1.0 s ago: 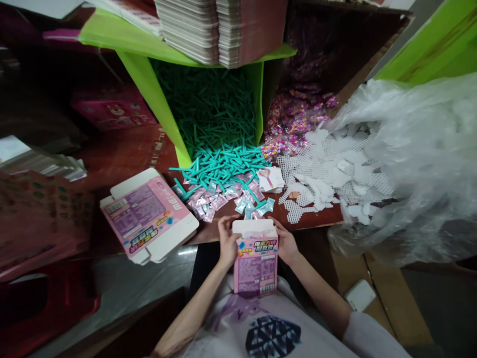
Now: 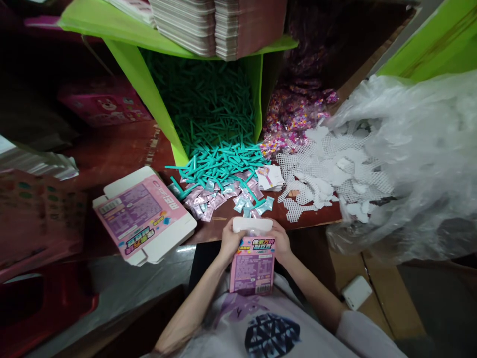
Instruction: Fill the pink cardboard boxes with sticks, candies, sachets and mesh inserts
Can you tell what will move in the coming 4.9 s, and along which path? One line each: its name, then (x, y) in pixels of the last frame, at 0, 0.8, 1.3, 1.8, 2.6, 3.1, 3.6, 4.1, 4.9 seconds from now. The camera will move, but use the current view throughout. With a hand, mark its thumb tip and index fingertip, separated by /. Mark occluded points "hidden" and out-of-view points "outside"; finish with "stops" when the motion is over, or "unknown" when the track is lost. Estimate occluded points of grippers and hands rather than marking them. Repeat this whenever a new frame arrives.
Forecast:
pink cardboard box: (253, 263) (254, 263) (232, 269) hidden hidden hidden hidden hidden hidden
pink cardboard box: (143, 216) (143, 216) (143, 216) (143, 216) (150, 224) (153, 223) (152, 212) (196, 236) (237, 256)
left hand: (248, 229)/(244, 222) (247, 235)/(249, 236) (206, 271)/(199, 274) unknown
right hand: (266, 232)/(264, 221) (264, 239)/(267, 236) (250, 267)/(243, 245) (211, 229)/(208, 226) (173, 224)/(176, 214) (181, 222)/(185, 214) (171, 221)/(177, 209) (205, 248)/(205, 229) (244, 218)/(242, 213)

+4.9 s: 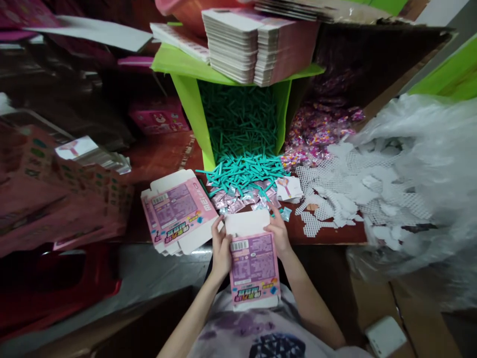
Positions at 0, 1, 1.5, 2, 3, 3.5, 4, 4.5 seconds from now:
pink cardboard box: (253, 262) (257, 272) (264, 267) (262, 266) stops
white card with pink print: (288, 187) (288, 187) (289, 188) (300, 183) hidden hidden hidden hidden
teal stick and sachets: hidden hidden hidden hidden hidden (250, 191) (262, 216) (262, 223)
white mesh insert: hidden hidden hidden hidden (310, 219) (310, 226) (305, 176) (306, 159)
left hand: (230, 235)/(231, 226) (247, 237)/(247, 241) (316, 323)/(306, 310) unknown
right hand: (264, 224)/(262, 219) (277, 223)/(275, 229) (296, 190)/(301, 187) (308, 190)/(308, 191) (313, 215)/(310, 209) (309, 244)/(301, 234) (307, 155)/(310, 158) (304, 147)/(307, 148)

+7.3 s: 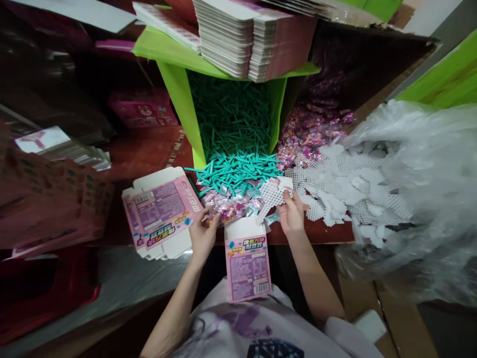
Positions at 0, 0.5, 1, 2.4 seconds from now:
pink cardboard box: (247, 262) (247, 262) (247, 262) (255, 272)
white mesh insert: (274, 194) (256, 206) (249, 210) hidden
left hand: (217, 213)/(213, 207) (219, 212)/(218, 207) (208, 204)/(205, 202) (235, 244)/(243, 236)
right hand: (285, 191)/(285, 189) (261, 196)/(266, 190) (237, 231)/(237, 229) (269, 246)/(268, 231)

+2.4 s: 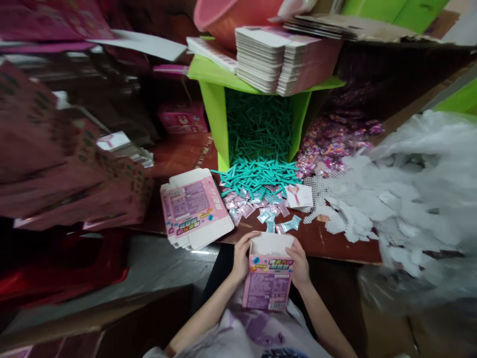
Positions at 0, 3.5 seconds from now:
right hand: (285, 250)/(285, 236) (296, 234)/(294, 230)

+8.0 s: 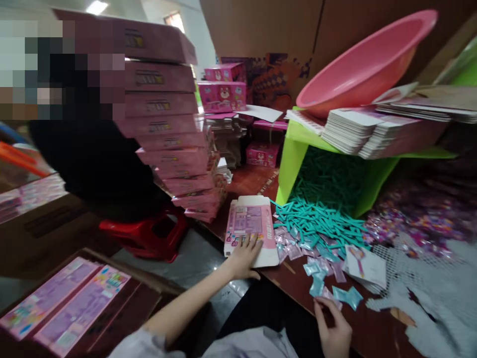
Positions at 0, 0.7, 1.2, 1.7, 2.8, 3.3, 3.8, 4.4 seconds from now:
pink cardboard box: (251, 229) (277, 239) (292, 256) (318, 302) (320, 322) (332, 312) (338, 327) (346, 346)
white card with pink print: (365, 266) (365, 266) (365, 266) (365, 266) (365, 266) (367, 260) (382, 262) hidden
left hand: (258, 272)/(265, 241) (267, 291)/(273, 270) (264, 248)/(275, 247) (292, 284)/(290, 267) (304, 286)/(296, 294) outside unknown
right hand: (315, 305)/(318, 302) (281, 258)/(286, 241) (303, 279)/(302, 263) (332, 295)/(334, 275) (336, 297)/(331, 311) (380, 273)/(388, 274) (403, 280)/(406, 285) (385, 299)/(386, 292)

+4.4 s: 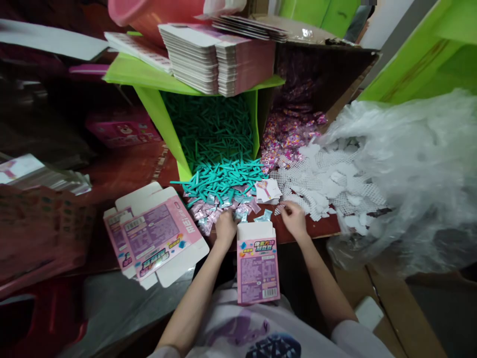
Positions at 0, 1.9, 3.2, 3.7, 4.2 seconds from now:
teal stick and sachets: (230, 210) (239, 213) hidden hidden hidden
bag of colorful candies: hidden hidden (245, 219) (253, 232) (257, 238)
white mesh insert: (282, 207) hidden (264, 225) (268, 231) (271, 235)
left hand: (238, 218)/(235, 210) (233, 213)/(233, 209) (233, 215)/(239, 211) (246, 226)/(258, 224) (256, 234)/(259, 240)

